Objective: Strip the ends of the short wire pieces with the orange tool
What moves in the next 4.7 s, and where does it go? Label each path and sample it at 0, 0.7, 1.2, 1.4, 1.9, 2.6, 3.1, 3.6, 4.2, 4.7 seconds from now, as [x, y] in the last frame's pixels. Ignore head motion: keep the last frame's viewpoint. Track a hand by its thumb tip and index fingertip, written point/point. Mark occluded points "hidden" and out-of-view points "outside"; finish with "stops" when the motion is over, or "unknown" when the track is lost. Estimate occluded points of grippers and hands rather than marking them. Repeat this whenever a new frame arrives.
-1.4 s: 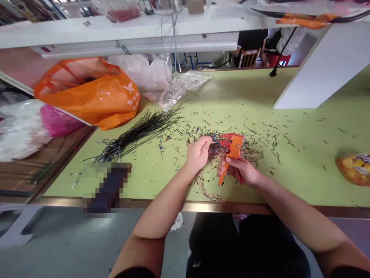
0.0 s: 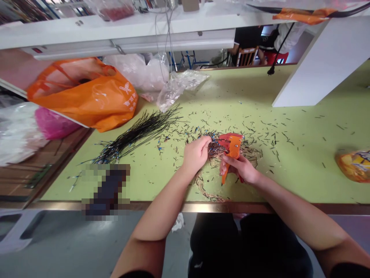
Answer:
orange wire stripper: [232, 151] [232, 151] [232, 153] [232, 155] [233, 152] [230, 151] [253, 136] [248, 140] [249, 135] [244, 137]
short black wire piece: [213, 141] [214, 141] [214, 142] [214, 143] [214, 144] [211, 142] [198, 135] [228, 152] [220, 146] [207, 141]
left hand: [207, 141]/[211, 141] [208, 140]/[213, 141] [210, 141]/[214, 143] [210, 140]/[214, 144] [211, 140]/[214, 144] [207, 137]/[210, 143] [195, 128]/[196, 136] [232, 156]/[227, 161] [216, 146]/[221, 149] [202, 139]/[205, 140]
right hand: [223, 157]/[224, 167] [223, 157]/[225, 167] [223, 157]/[229, 170] [222, 160]/[227, 172] [224, 160]/[227, 171] [227, 162]/[221, 165] [245, 138]/[241, 139] [238, 148]/[226, 146] [232, 150]/[228, 143] [238, 145]/[236, 155]

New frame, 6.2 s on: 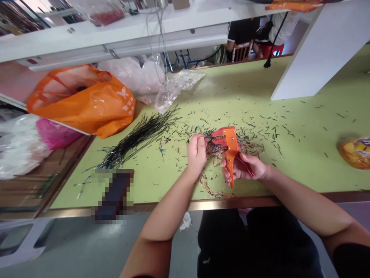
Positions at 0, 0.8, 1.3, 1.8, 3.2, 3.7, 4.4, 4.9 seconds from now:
orange wire stripper: [231, 145] [232, 144] [234, 141] [259, 126] [240, 142] [241, 142] [234, 137] [231, 144]
short black wire piece: [209, 138] [210, 140] [214, 140] hidden [229, 151] [231, 152] [217, 142] [214, 139]
right hand: [241, 154]/[226, 166] [234, 155]/[230, 167] [232, 151]/[234, 163] [256, 132]/[247, 138] [234, 155]/[227, 160] [233, 155]/[230, 167] [241, 144]/[229, 159] [237, 152]/[228, 167]

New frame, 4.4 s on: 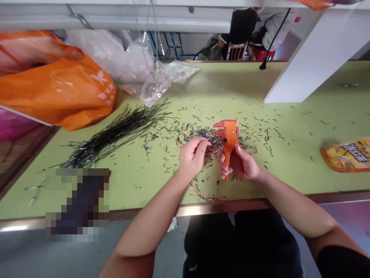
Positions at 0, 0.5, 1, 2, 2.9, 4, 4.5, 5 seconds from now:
orange wire stripper: [230, 138] [226, 145] [225, 147] [226, 146] [233, 142] [233, 143] [231, 145] [229, 138]
short black wire piece: [211, 143] [208, 138] [208, 139] [207, 139] [215, 144] [225, 154] [225, 153] [208, 141]
left hand: [206, 141]/[209, 146] [204, 138]/[205, 144] [204, 137]/[205, 145] [200, 137]/[202, 145] [212, 145]/[212, 151] [222, 154]/[221, 157] [221, 154]/[222, 157] [203, 140]/[208, 145]
right hand: [236, 146]/[223, 161] [233, 155]/[222, 169] [228, 157]/[221, 168] [229, 156]/[224, 171] [228, 156]/[215, 158] [228, 158]/[219, 165] [226, 160]/[219, 170] [236, 143]/[222, 160]

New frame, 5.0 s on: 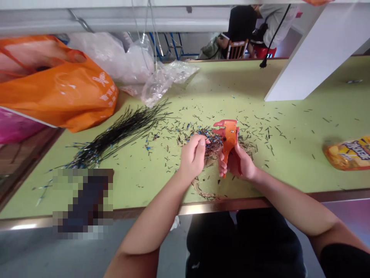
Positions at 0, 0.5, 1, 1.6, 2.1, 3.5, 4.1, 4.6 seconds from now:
orange wire stripper: [230, 137] [226, 143] [226, 142] [226, 141] [225, 142] stops
left hand: [204, 140]/[209, 144] [204, 138]/[206, 143] [204, 141]/[205, 139] [204, 139]/[204, 138] [206, 137]/[205, 139] stops
right hand: [236, 142]/[223, 160] [235, 149]/[221, 167] [234, 150]/[223, 166] [233, 148]/[222, 165] [232, 149]/[222, 165] [232, 154]/[225, 170] [234, 147]/[217, 166] [226, 153]/[223, 168]

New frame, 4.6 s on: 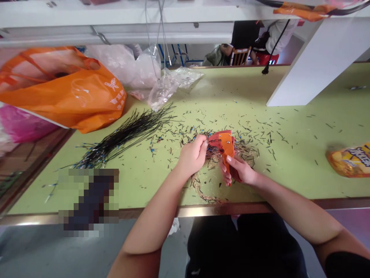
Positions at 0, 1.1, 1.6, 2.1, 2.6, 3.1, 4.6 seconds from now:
orange wire stripper: [227, 148] [232, 147] [233, 148] [229, 149] [232, 148] [234, 147] [232, 152]
short black wire piece: [210, 141] [211, 142] [217, 145] [215, 143] stops
left hand: [205, 143]/[207, 144] [206, 143]/[208, 146] [213, 145]/[213, 149] [210, 144]/[212, 146] [208, 143]/[209, 145] [209, 143]/[212, 146] [209, 145]/[210, 149]
right hand: [228, 156]/[225, 171] [242, 154]/[230, 172] [236, 156]/[228, 173] [223, 167]/[214, 161] [228, 160]/[226, 169] [235, 157]/[226, 167] [228, 158]/[229, 174]

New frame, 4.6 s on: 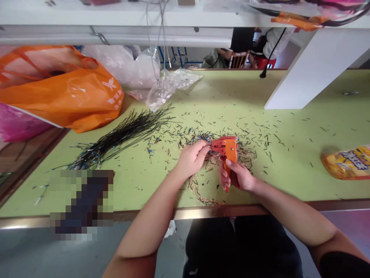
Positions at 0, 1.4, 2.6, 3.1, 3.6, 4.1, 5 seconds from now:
orange wire stripper: [230, 154] [232, 149] [228, 154] [242, 142] [236, 148] stops
short black wire piece: [212, 145] [210, 142] [205, 144] [197, 135] [223, 149] [227, 154] [227, 155]
left hand: [207, 147]/[208, 151] [206, 144]/[208, 146] [196, 140]/[200, 145] [195, 136]/[195, 137] [217, 152]/[218, 152] [222, 158]/[223, 160] [222, 158]/[222, 161]
right hand: [226, 160]/[226, 176] [236, 157]/[223, 170] [229, 166]/[222, 175] [237, 152]/[225, 154] [229, 157]/[221, 155] [232, 156]/[225, 154] [231, 155]/[226, 161]

